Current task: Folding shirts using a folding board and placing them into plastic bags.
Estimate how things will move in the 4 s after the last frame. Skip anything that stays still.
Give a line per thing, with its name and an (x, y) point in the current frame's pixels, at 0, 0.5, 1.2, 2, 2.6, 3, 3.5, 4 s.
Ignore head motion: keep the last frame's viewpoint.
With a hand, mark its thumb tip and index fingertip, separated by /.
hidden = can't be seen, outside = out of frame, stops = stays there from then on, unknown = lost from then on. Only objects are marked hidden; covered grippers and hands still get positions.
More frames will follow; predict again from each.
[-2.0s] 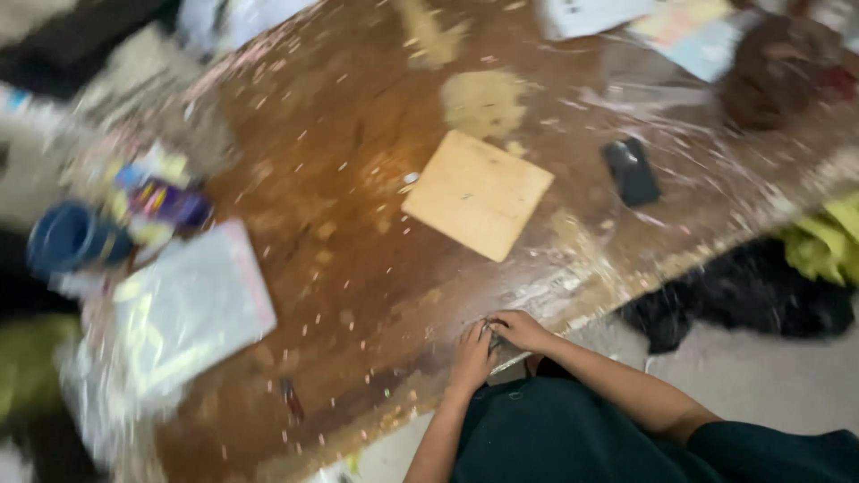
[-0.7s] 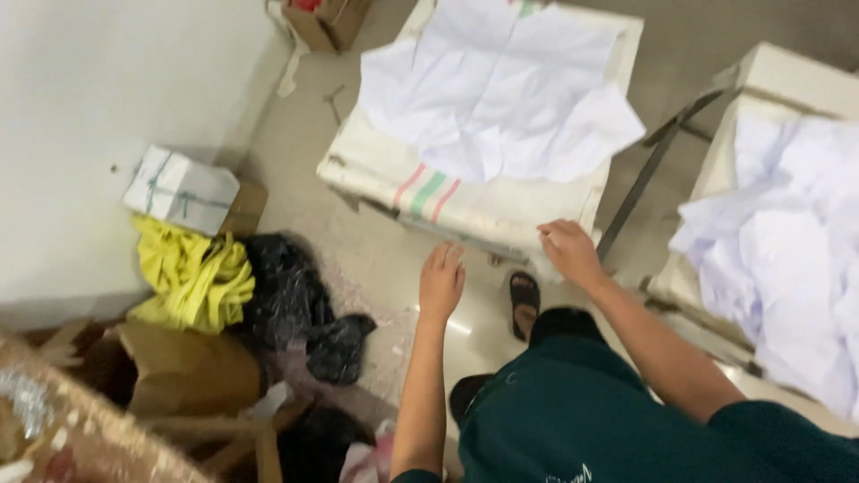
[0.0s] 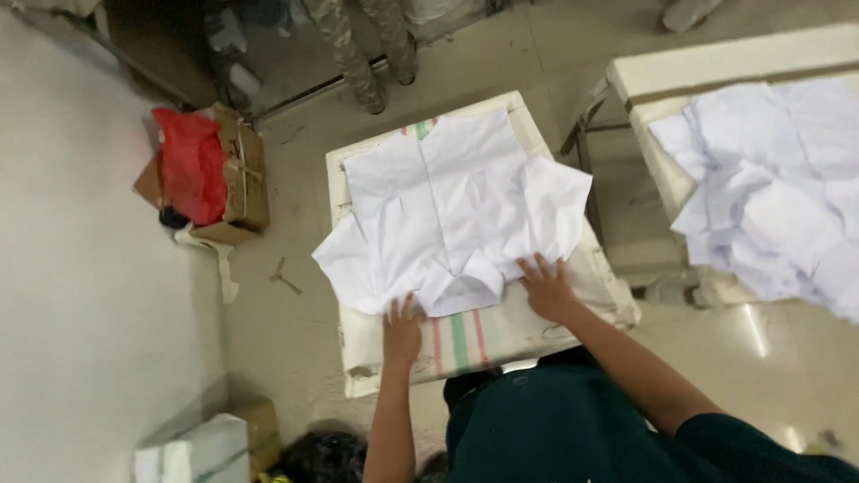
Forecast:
white short-sleeved shirt: (450, 215) (445, 214) (478, 218) (484, 451) outside outside outside outside
left hand: (413, 329)/(418, 316) (391, 322)/(397, 311) (431, 307)/(426, 292) outside outside outside outside outside
right hand: (530, 295)/(521, 279) (521, 299)/(522, 280) (596, 273)/(589, 265) (581, 447)/(581, 447) outside outside outside outside

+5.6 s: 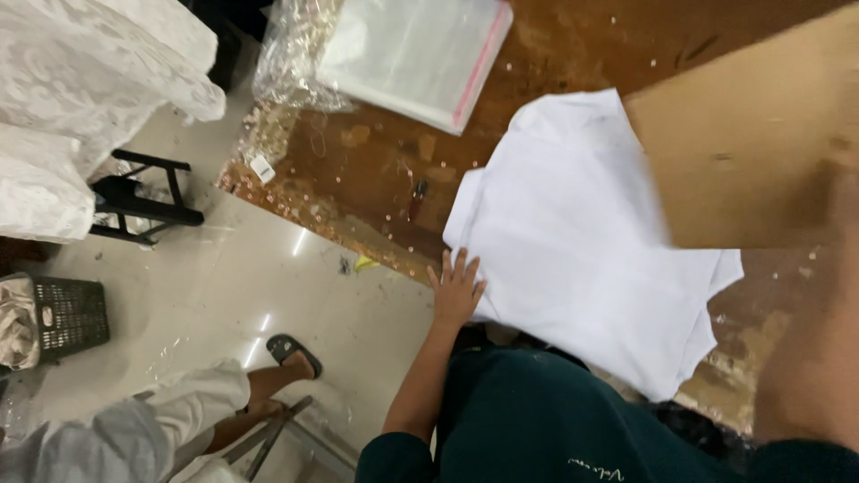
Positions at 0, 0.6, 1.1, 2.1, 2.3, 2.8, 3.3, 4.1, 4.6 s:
white short-sleeved shirt: (584, 241) (584, 241) (584, 241) (595, 267) (596, 278) (621, 236) (620, 226) (615, 217) (598, 246)
wooden folding board: hidden (508, 228) (510, 225) (468, 191) stops
left hand: (483, 281)/(476, 258) (434, 252)/(428, 235) (435, 241)/(429, 229) (466, 340)/(459, 334) (473, 329)/(466, 328) (499, 241)/(503, 231) (522, 275)/(531, 257) (564, 110)/(551, 102) (499, 224)/(507, 222)

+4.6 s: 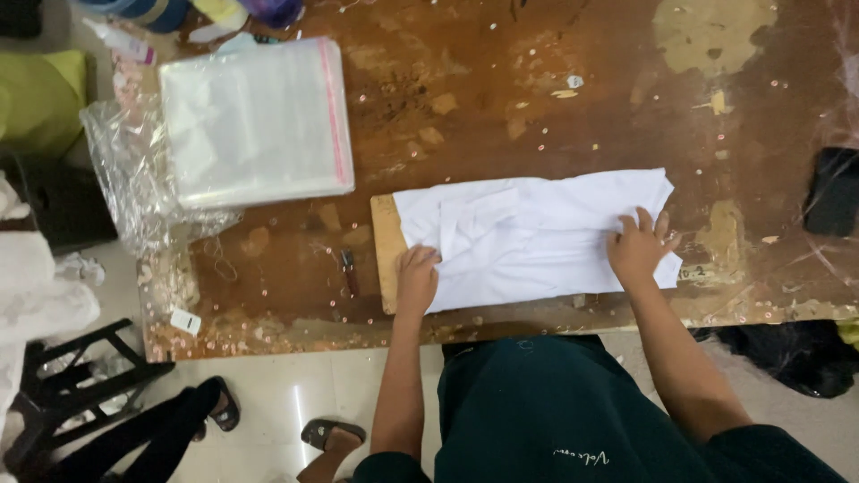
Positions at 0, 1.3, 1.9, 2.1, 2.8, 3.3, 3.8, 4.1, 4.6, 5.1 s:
white short-sleeved shirt: (534, 239) (549, 238) (529, 239) (478, 252) (446, 253) (445, 253) (445, 253) (445, 253) (444, 248) (484, 239)
wooden folding board: (388, 252) (388, 252) (388, 252) (388, 252) (388, 252) (388, 252) (388, 252) (388, 252) (400, 218) (538, 285)
left hand: (434, 268)/(441, 262) (564, 265)/(558, 239) (626, 294)/(625, 271) (519, 296)/(520, 294) (379, 310)/(372, 300) (377, 295)/(377, 301) (315, 372)/(317, 365) (372, 353)/(383, 352) (395, 303)/(384, 312) (474, 328)/(475, 322)
right hand: (612, 235)/(616, 222) (664, 194)/(673, 167) (614, 172)/(603, 154) (503, 174)/(500, 173) (439, 186)/(433, 171) (439, 219)/(435, 208) (456, 243)/(454, 232) (452, 195)/(452, 178) (463, 192)/(460, 182) (563, 217)/(551, 207)

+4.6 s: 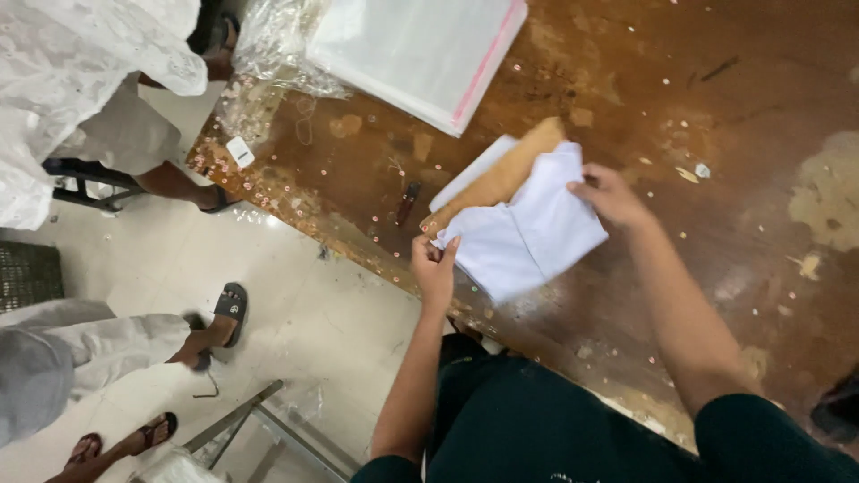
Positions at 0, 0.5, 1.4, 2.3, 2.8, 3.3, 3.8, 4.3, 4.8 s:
white short-sleeved shirt: (523, 228) (551, 246) (556, 237) (556, 237) (550, 235) (594, 281) (590, 278) (611, 255) (651, 266)
wooden folding board: (499, 181) (565, 316) (572, 312) (698, 351) (728, 277) stops
clear plastic bag: hidden hidden hidden hidden hidden hidden hidden (435, 14) (553, 149)
left hand: (455, 245)/(437, 247) (494, 313)/(498, 309) (504, 272)/(495, 262) (581, 307)/(584, 271) (526, 284)/(498, 269) (553, 311)/(532, 278) (569, 260)/(574, 252) (459, 83)/(461, 82) (527, 212)/(534, 211)
right hand: (572, 192)/(573, 184) (630, 272)/(624, 256) (630, 311)/(627, 309) (704, 426)/(712, 416) (611, 252)/(626, 248) (649, 303)/(677, 284) (598, 281)/(601, 280) (629, 252)/(624, 253) (671, 268)/(663, 270)

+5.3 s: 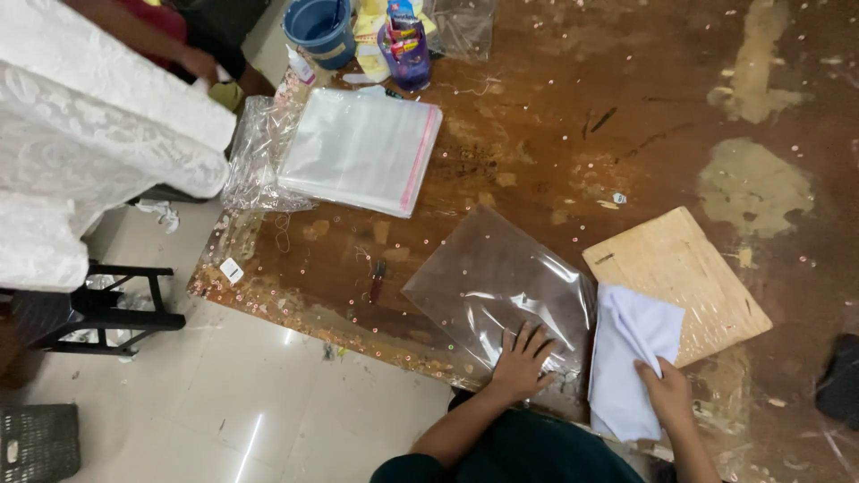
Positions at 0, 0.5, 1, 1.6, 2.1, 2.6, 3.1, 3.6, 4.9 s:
white short-sleeved shirt: (634, 360) (641, 372) (636, 380) (617, 396) (582, 363) (535, 317) (524, 294) (516, 302) (521, 265)
clear plastic bag: (499, 295) (500, 289) (502, 281) (506, 284) (519, 301) (527, 303) (522, 304) (517, 307) (527, 274)
left hand: (557, 371)/(554, 340) (564, 368)/(561, 336) (565, 356)/(564, 330) (557, 319)/(571, 314) (583, 366)/(600, 351) (586, 378)/(600, 358) (588, 411)/(592, 363) (486, 347)/(451, 340) (489, 359)/(476, 342)
right hand: (640, 364)/(639, 364) (654, 378)/(648, 375) (653, 388)/(647, 382) (632, 408)/(625, 400) (595, 373)/(593, 365) (549, 358)/(558, 354) (532, 333)/(532, 316) (528, 371)/(532, 341) (562, 363)/(577, 341)

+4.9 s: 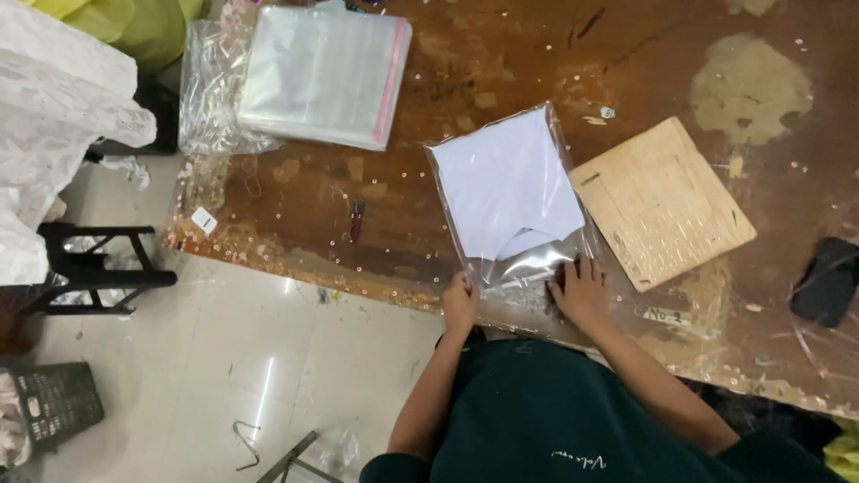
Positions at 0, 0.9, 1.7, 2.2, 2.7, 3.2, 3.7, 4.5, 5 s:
white short-sleeved shirt: (507, 185) (507, 185) (507, 185) (503, 208) (500, 216) (485, 197) (483, 224) hidden hidden
clear plastic bag: (510, 199) (502, 205) (507, 209) (504, 208) (500, 216) (484, 196) (482, 222) hidden hidden
left hand: (475, 289)/(462, 273) (455, 272)/(458, 272) (455, 296)/(463, 286) (455, 277)/(452, 279) (452, 270)/(436, 263) (554, 247)/(556, 224) (524, 297)/(531, 276) (519, 245)/(523, 226) (527, 290)/(533, 261)
right hand: (548, 286)/(563, 263) (525, 303)/(531, 308) (585, 284)/(567, 271) (583, 259)/(583, 261) (564, 271)/(565, 260) (506, 273)/(512, 263) (538, 214)/(552, 196) (629, 66)/(644, 48) (527, 300)/(527, 272)

